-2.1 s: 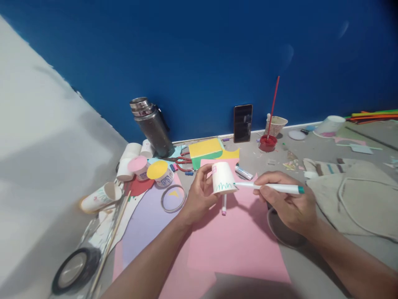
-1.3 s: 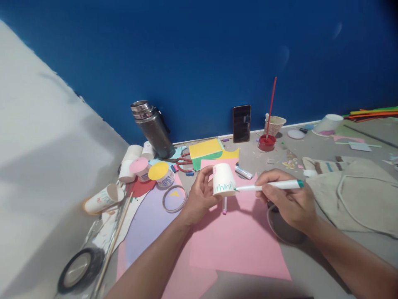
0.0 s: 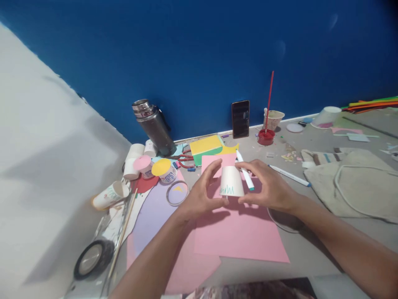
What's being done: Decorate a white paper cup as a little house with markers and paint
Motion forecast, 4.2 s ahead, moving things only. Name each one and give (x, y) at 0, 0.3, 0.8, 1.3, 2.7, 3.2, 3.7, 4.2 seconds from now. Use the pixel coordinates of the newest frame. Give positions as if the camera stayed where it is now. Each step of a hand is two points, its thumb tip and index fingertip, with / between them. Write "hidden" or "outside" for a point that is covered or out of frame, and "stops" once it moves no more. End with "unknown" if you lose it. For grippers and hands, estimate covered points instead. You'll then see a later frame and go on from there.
white paper cup with house drawing: (231, 181) (228, 182) (226, 179) (226, 178) stops
white marker with green end: (245, 171) (249, 169) (262, 185) (261, 182) (271, 175) (273, 174) stops
left hand: (232, 202)/(222, 160) (228, 200)/(226, 168) (227, 198)/(224, 169) (227, 198)/(221, 168) (230, 196)/(217, 167) stops
right hand: (237, 199)/(234, 166) (240, 191)/(237, 166) (249, 187)/(245, 189) (251, 184)/(247, 186) (261, 176)/(255, 179) (264, 174)/(256, 177) (269, 169)/(260, 174) (269, 171)/(258, 178)

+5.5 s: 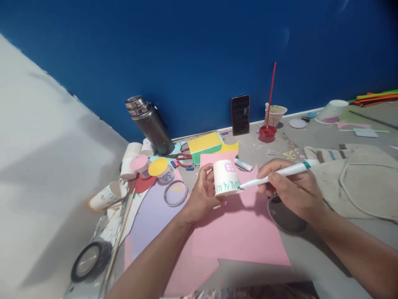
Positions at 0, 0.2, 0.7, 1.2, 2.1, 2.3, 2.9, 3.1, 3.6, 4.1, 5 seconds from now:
white paper cup with house drawing: (226, 177) (225, 177) (227, 178) (228, 179) (228, 179) (227, 179) (228, 180) (229, 180) (231, 180) (204, 164) (202, 165)
white marker with green end: (276, 174) (276, 174) (274, 179) (274, 177) (270, 180) (271, 182) (248, 170) (248, 170) (249, 169) (249, 161) (240, 183)
left hand: (233, 199)/(216, 169) (233, 198)/(216, 169) (231, 201)/(217, 170) (231, 202)/(217, 170) (228, 201)/(218, 171) (228, 200)/(218, 172) (233, 208)/(222, 168) (234, 208)/(222, 164) (233, 208)/(225, 166) (210, 173)/(196, 161) (209, 173)/(192, 156)
right hand: (268, 172)/(259, 180) (268, 174)/(258, 178) (264, 178)/(255, 185) (265, 174)/(256, 182) (256, 180)/(250, 184) (259, 180)/(252, 187) (236, 207)/(237, 161) (235, 202)/(236, 163) (238, 196)/(236, 161) (242, 177)/(240, 157) (249, 186)/(231, 185)

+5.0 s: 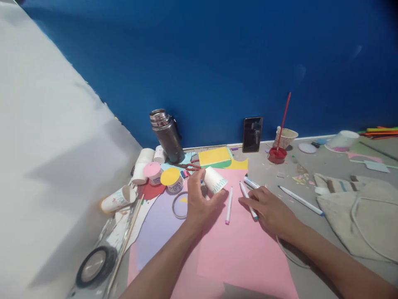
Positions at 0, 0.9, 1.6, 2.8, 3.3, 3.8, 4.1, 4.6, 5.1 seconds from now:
white paper cup with house drawing: (215, 180) (249, 201) (246, 204) (230, 189) (235, 195) (235, 194) (229, 188) (223, 183) (221, 182)
white marker with green end: (249, 201) hidden hidden (279, 200) (270, 206) (280, 202) (258, 198) (248, 196) (250, 205)
left hand: (222, 189)/(207, 170) (253, 229)/(238, 183) (250, 231)/(239, 186) (229, 204)/(223, 177) (242, 211)/(233, 182) (234, 210)/(230, 182) (230, 202)/(222, 178) (231, 191)/(214, 174) (228, 191)/(213, 173)
right hand: (258, 206)/(240, 202) (260, 225)/(248, 180) (251, 224)/(244, 183) (276, 201)/(270, 200) (268, 209)/(260, 204) (278, 202)/(271, 198) (255, 201)/(248, 196) (257, 211)/(245, 207) (271, 182)/(266, 186)

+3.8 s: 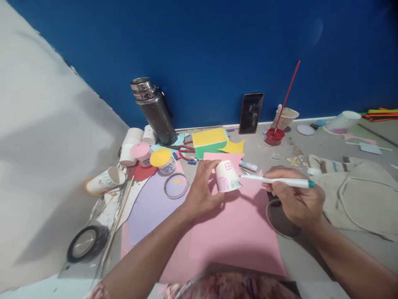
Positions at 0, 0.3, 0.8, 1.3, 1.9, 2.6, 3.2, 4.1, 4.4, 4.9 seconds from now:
white paper cup with house drawing: (228, 175) (222, 169) (216, 165) (214, 163) (213, 164) (206, 159) (209, 162) (213, 166) (218, 171) (226, 179)
white marker with green end: (277, 181) (252, 178) (241, 177) (243, 186) stops
white marker with blue end: (292, 179) (292, 179) (292, 179) (292, 179) (292, 179) (292, 179) (292, 179) (289, 177) (287, 193) (280, 196)
left hand: (226, 191)/(223, 164) (222, 183)/(215, 159) (224, 173)/(207, 156) (221, 172)/(206, 154) (219, 175)/(206, 155) (213, 167)/(197, 152) unknown
right hand: (271, 182)/(265, 179) (247, 183)/(240, 177) (248, 192)/(237, 188) (265, 164)/(259, 167) (281, 139)/(279, 144) (261, 133)/(261, 137) (292, 162)/(291, 165) (291, 179)/(285, 170) (276, 197)/(265, 182) (256, 194)/(256, 194)

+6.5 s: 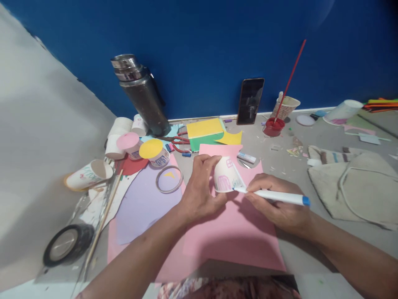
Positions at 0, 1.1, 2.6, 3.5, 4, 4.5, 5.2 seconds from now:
white paper cup with house drawing: (227, 174) (228, 173) (229, 173) (231, 172) (231, 172) (231, 171) (237, 176)
white marker with blue end: (274, 195) (282, 189) (289, 180) (293, 175) (295, 169) (298, 169) (261, 173)
left hand: (229, 189)/(224, 161) (231, 189)/(225, 161) (224, 191)/(221, 160) (225, 191)/(221, 159) (229, 190)/(222, 159) (229, 189)/(223, 159) (238, 204)/(231, 157)
right hand: (247, 191)/(247, 197) (255, 186)/(255, 192) (262, 180)/(263, 188) (263, 176)/(267, 186) (264, 174)/(271, 182) (265, 171)/(270, 179) (241, 197)/(243, 157)

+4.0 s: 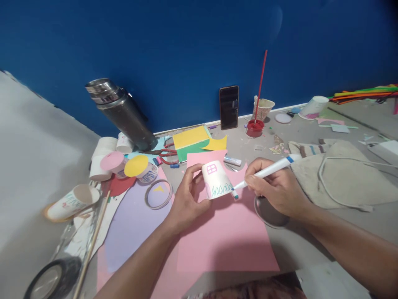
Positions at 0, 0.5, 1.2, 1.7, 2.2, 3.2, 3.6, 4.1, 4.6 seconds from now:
white marker with blue end: (266, 172) (267, 172) (242, 177) (269, 191) (258, 193) (268, 180) (264, 185) (269, 181) (271, 179)
left hand: (216, 198)/(206, 168) (216, 197)/(207, 167) (223, 211)/(213, 165) (220, 200)/(208, 168) (224, 204)/(211, 171) (219, 204)/(208, 171) stops
right hand: (243, 178)/(250, 186) (244, 175)/(249, 183) (228, 203)/(226, 163) (247, 193)/(235, 186) (238, 197)/(234, 201) (249, 182)/(245, 193) (244, 187)/(243, 197) (248, 184)/(246, 193) (251, 181)/(250, 192)

